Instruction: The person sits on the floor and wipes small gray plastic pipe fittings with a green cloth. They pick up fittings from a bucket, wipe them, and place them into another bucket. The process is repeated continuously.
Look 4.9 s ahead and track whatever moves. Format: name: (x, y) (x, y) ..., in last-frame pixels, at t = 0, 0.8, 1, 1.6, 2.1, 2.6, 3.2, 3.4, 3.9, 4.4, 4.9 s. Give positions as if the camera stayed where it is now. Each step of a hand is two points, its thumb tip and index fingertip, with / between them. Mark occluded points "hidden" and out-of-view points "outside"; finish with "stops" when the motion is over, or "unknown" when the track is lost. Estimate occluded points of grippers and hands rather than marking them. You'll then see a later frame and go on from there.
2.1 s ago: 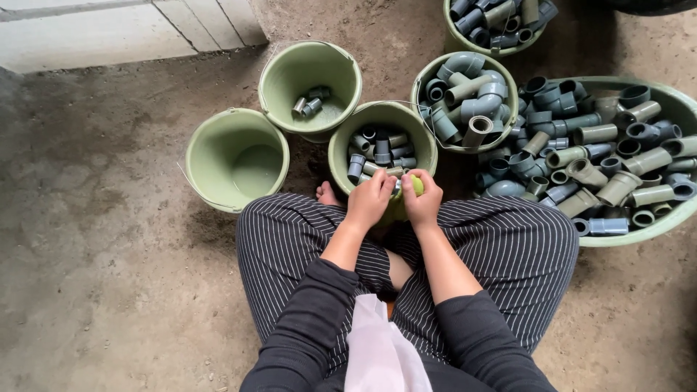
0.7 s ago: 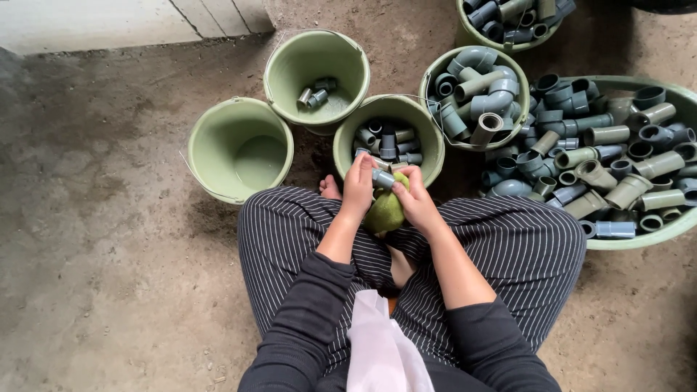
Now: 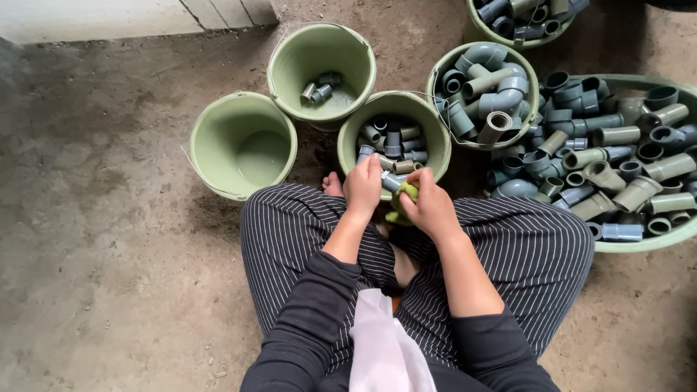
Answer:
small gray pipe fitting: (391, 182) (380, 167) (368, 152) (347, 90) stops
blue-gray pipe socket: hidden hidden hidden hidden hidden hidden (378, 146) (392, 161) (405, 173) (404, 186) (404, 186)
left hand: (377, 154)/(380, 173) (377, 157)/(386, 170) (349, 150)/(364, 158) (379, 160)/(375, 162) (375, 170)/(363, 167) (367, 165)/(364, 163) (374, 156)/(371, 138) (388, 157)/(386, 138) (401, 179)/(411, 157) (397, 174)/(410, 150) (397, 172)/(389, 147)
right hand: (403, 195)/(412, 179) (424, 169)/(416, 172) (432, 166)/(425, 160) (429, 162)/(424, 167) (426, 161)/(420, 166) (422, 171)/(423, 170) (419, 171)/(421, 168) (415, 176)/(425, 166) (389, 184)/(394, 172) (421, 166)/(416, 181) (418, 168)/(405, 155)

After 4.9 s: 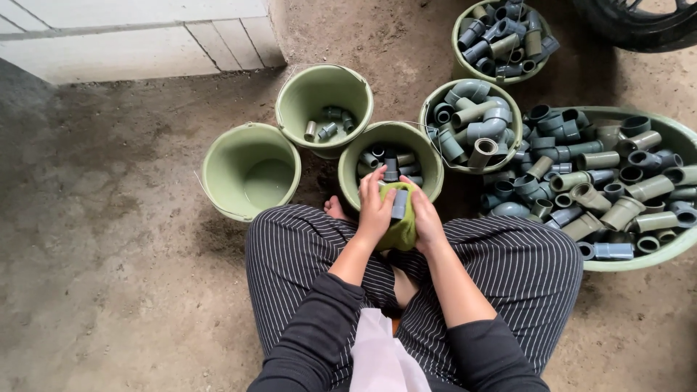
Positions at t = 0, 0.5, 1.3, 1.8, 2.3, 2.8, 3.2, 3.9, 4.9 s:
green cloth: (399, 225) (422, 212) (405, 218) (405, 225) (398, 230) (403, 224) (409, 192) (413, 215) (399, 202)
blue-gray pipe socket: (400, 204) (421, 199) (386, 193) (396, 199) (399, 190) (388, 186) (389, 184) (405, 197) (390, 201)
left hand: (394, 191)/(385, 169) (425, 212)/(415, 196) (368, 177)/(387, 177) (387, 183)/(395, 178) (380, 178)/(386, 159) (372, 178)/(387, 169) (385, 185)/(383, 165) (401, 202)/(399, 174) (390, 185)/(402, 196)
right hand: (412, 186)/(400, 175) (446, 180)/(431, 195) (415, 205)/(424, 194) (405, 212)/(411, 203) (399, 197)/(395, 194) (402, 201)/(398, 191) (409, 202)/(425, 172) (425, 193)/(421, 199) (383, 209)/(397, 177)

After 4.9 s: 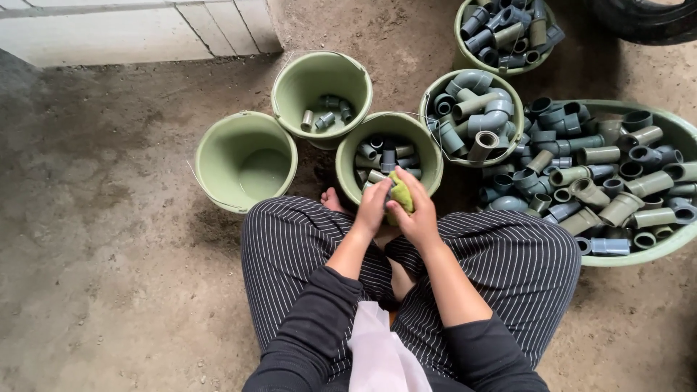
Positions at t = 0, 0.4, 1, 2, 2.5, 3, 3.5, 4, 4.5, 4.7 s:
green cloth: (400, 196) (406, 203) (424, 217) (397, 238) (408, 225) (407, 219) (404, 217) (405, 216) (413, 214) (428, 202)
blue-gray pipe socket: (389, 194) (387, 203) (398, 206) (390, 204) (419, 185) (377, 154) (332, 123) stops
blue-gray pipe adapter: hidden hidden hidden hidden hidden (394, 196) (394, 196) (398, 194) (394, 178) (403, 185)
left hand: (390, 178)/(401, 190) (391, 180)/(394, 195) (384, 173)/(400, 198) (393, 179)/(381, 165) (425, 203)/(409, 177) (371, 159)/(370, 165) (380, 168)/(379, 163) (399, 193)/(396, 186) (390, 179)/(383, 169) (394, 181)/(388, 169)
right hand: (384, 203)/(398, 170) (387, 201)/(398, 198) (467, 177)/(440, 180) (404, 188)/(386, 202) (431, 177)/(411, 185) (436, 176)/(417, 192) (436, 178)/(416, 188) (432, 177)/(413, 188) (452, 181)/(429, 189) (456, 187)/(453, 181)

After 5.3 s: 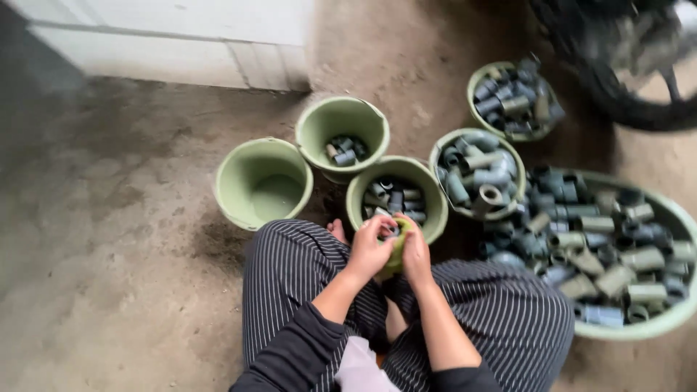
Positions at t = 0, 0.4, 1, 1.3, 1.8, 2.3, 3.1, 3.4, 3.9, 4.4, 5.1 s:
green cloth: (399, 242) (401, 243) (410, 258) (405, 250) (420, 258) (417, 250) (400, 270) (406, 281) (405, 259) (398, 253) (391, 243)
blue-gray pipe adapter: (389, 229) (397, 229) (412, 234) (403, 229) (423, 236) (407, 228) (400, 238) (404, 256) (396, 240) (386, 235) (380, 230)
left hand: (393, 238)/(394, 223) (402, 238)/(400, 233) (406, 232)/(404, 220) (410, 233)/(405, 219) (417, 248)/(407, 231) (392, 223)/(402, 223) (403, 240)/(393, 239) (403, 248)/(397, 246) (386, 224)/(391, 234) (381, 219)/(389, 231) (369, 217)/(380, 225)
right hand: (414, 230)/(399, 215) (407, 225)/(407, 219) (428, 219)/(425, 225) (411, 218)/(406, 221) (446, 219)/(427, 229) (445, 222)/(431, 233) (401, 229)/(396, 240) (411, 225)/(401, 243) (420, 228)/(417, 239) (382, 257)/(402, 232) (383, 243)/(383, 232)

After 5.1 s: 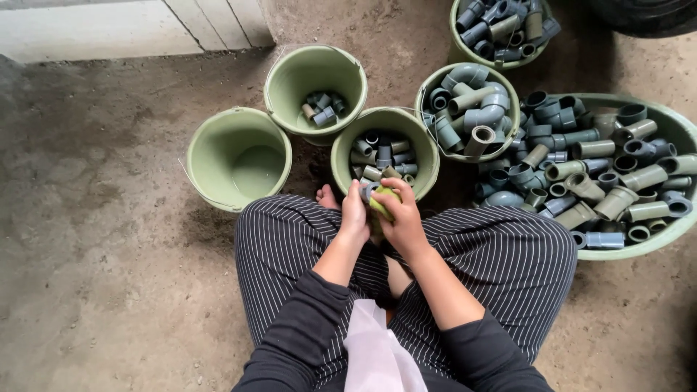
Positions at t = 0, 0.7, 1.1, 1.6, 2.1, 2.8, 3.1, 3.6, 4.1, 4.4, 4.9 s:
green cloth: (383, 204) (389, 202) (395, 233) (401, 239) (398, 214) (390, 219) (393, 216) (396, 211) (401, 214) (404, 211) (391, 201)
blue-gray pipe adapter: (370, 192) (386, 216) (400, 206) (408, 209) (393, 185) (332, 99) (326, 118) stops
olive-gray pipe fitting: (391, 173) (391, 173) (391, 173) (391, 173) (391, 173) (391, 173) (391, 173) (391, 173) (400, 184) (392, 174) (382, 199)
left hand: (359, 177)/(371, 184) (376, 179)/(398, 187) (381, 182)/(388, 174) (416, 202)/(415, 195) (400, 188)/(386, 187) (335, 115)/(322, 104) (369, 171)/(364, 158) (388, 194)/(392, 180) (399, 196)/(403, 187) (398, 175)/(393, 169) (388, 198)/(391, 191)
right hand: (375, 205)/(373, 194) (391, 236)/(386, 174) (416, 206)/(387, 196) (437, 177)/(396, 188) (425, 178)/(403, 173) (413, 176)/(407, 183) (424, 173)/(415, 179) (430, 174)/(419, 180) (428, 179)/(420, 183) (418, 191)/(429, 173) (387, 200)/(386, 181)

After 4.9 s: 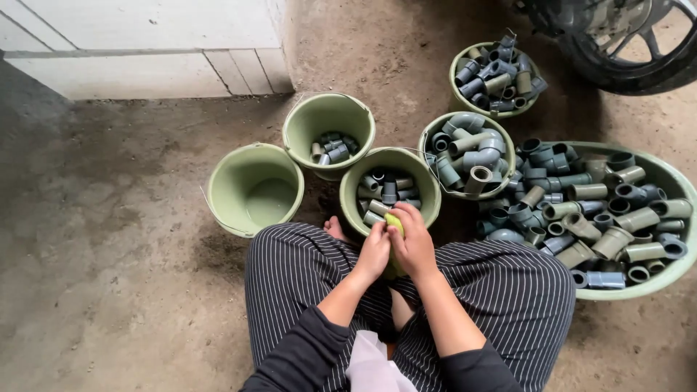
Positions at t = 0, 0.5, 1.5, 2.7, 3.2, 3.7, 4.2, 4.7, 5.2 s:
green cloth: (394, 229) (402, 232) (396, 232) (403, 239) (402, 240) (400, 235) (405, 246) stops
olive-gray pipe fitting: (386, 226) (391, 230) (392, 223) (398, 214) (398, 216) (388, 221) (398, 223) stops
left hand: (391, 228)/(395, 222) (394, 231)/(389, 233) (390, 220)/(390, 216) (392, 223)/(395, 214) (401, 219)/(400, 214) (381, 213)/(393, 216) (393, 217)/(395, 238) (390, 218)/(401, 219) (405, 223)/(399, 215)
right hand: (390, 228)/(390, 210) (392, 222)/(396, 226) (395, 228)/(397, 204) (409, 216)/(408, 197) (410, 215)/(405, 208) (387, 230)/(395, 206) (406, 214)/(401, 210) (427, 211)/(407, 204) (406, 214)/(400, 208)

